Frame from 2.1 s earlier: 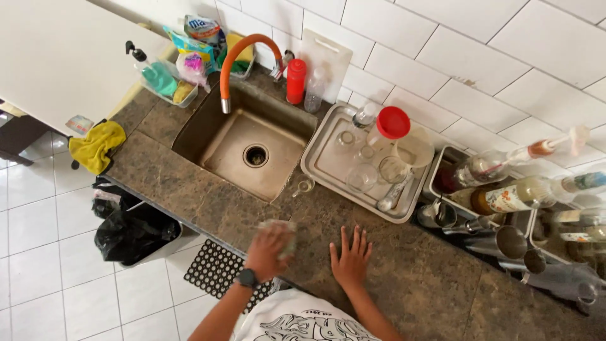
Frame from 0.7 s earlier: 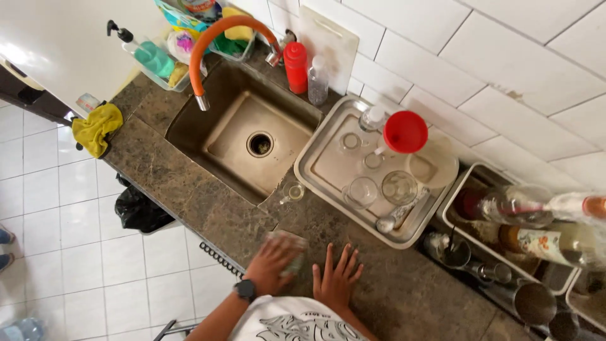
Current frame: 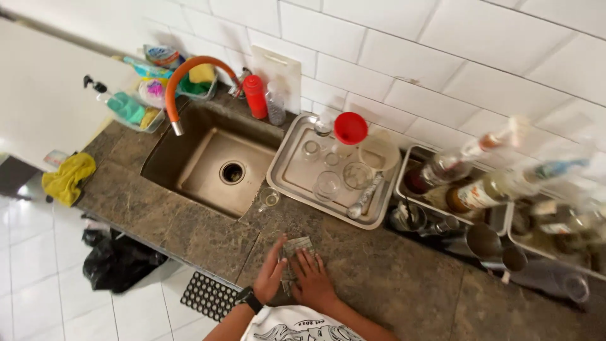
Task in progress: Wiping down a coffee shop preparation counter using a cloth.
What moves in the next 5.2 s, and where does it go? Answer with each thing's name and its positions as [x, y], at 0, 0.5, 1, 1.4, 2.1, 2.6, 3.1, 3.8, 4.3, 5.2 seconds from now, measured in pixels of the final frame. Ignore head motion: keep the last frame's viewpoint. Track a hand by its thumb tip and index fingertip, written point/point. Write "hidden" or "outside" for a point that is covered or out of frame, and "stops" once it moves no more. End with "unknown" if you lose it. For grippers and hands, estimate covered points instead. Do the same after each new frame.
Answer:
grey-green wiping cloth: [296, 256] [370, 254] [454, 311] [350, 308] [326, 310] [370, 313] outside outside outside outside
left hand: [286, 258]/[286, 237] [285, 268]/[278, 242] [283, 271]/[277, 244] [284, 272]/[278, 246] [311, 284]/[313, 263] [305, 285]/[307, 263] [313, 282]/[312, 261] [343, 298]/[344, 271] stops
right hand: [292, 282]/[292, 254] [355, 266]/[368, 252] [429, 308]/[445, 291] [339, 320]/[346, 297] [314, 316]/[320, 299] [354, 315]/[374, 298] outside [442, 340]/[470, 335] outside/[407, 337] [465, 337]/[490, 327]

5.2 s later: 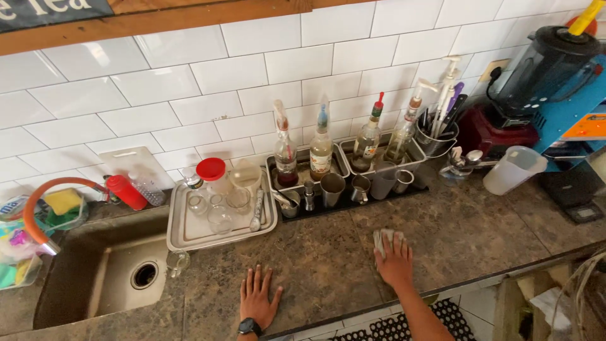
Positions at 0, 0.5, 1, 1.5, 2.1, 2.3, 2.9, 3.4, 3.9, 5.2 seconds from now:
grey-green wiping cloth: [388, 243] [293, 284] [248, 278] [304, 295] [317, 275] [293, 284] [326, 290] [308, 250] [276, 267] [337, 266]
left hand: [283, 289]/[269, 269] [299, 285]/[285, 263] [267, 281]/[249, 263] [318, 302]/[310, 276] [325, 286]/[316, 257] [313, 294]/[299, 266] [341, 306]/[333, 275] [324, 263]/[313, 238] [296, 282]/[282, 255] [341, 266]/[338, 250]
right hand: [373, 254]/[381, 236] [324, 265]/[322, 245] [360, 263]/[366, 246] [362, 264]/[367, 247] [364, 264]/[369, 247] [365, 264]/[368, 248] [365, 265]/[368, 249] [367, 264]/[370, 251] [366, 264]/[368, 250] [348, 265]/[353, 252]

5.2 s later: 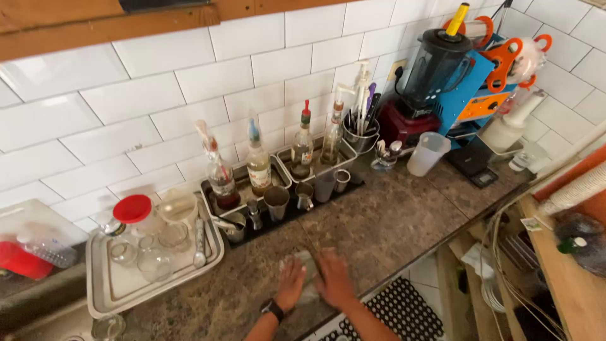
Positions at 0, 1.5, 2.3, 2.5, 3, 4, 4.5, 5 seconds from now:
grey-green wiping cloth: [301, 275] [340, 250] [341, 264] [379, 253] [350, 251] [389, 246] [361, 252] [358, 229]
left hand: [306, 273]/[299, 258] [290, 286]/[277, 266] [285, 283]/[275, 267] [288, 277]/[271, 267] [294, 275]/[274, 262] stops
right hand: [311, 270]/[314, 256] [329, 262]/[328, 245] [333, 279]/[324, 264] [362, 258]/[366, 255] [338, 269]/[333, 249] [382, 259]/[377, 245] [359, 268]/[347, 251] [347, 237]/[344, 223]

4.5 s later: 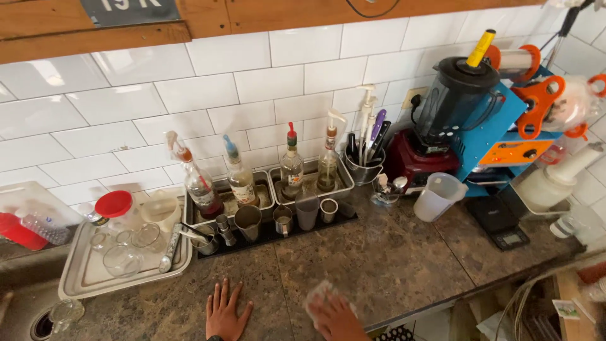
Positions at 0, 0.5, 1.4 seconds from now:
grey-green wiping cloth: [327, 301] [332, 273] [332, 296]
right hand: [319, 319]/[312, 296] [317, 280]/[320, 263] [325, 312]/[318, 297]

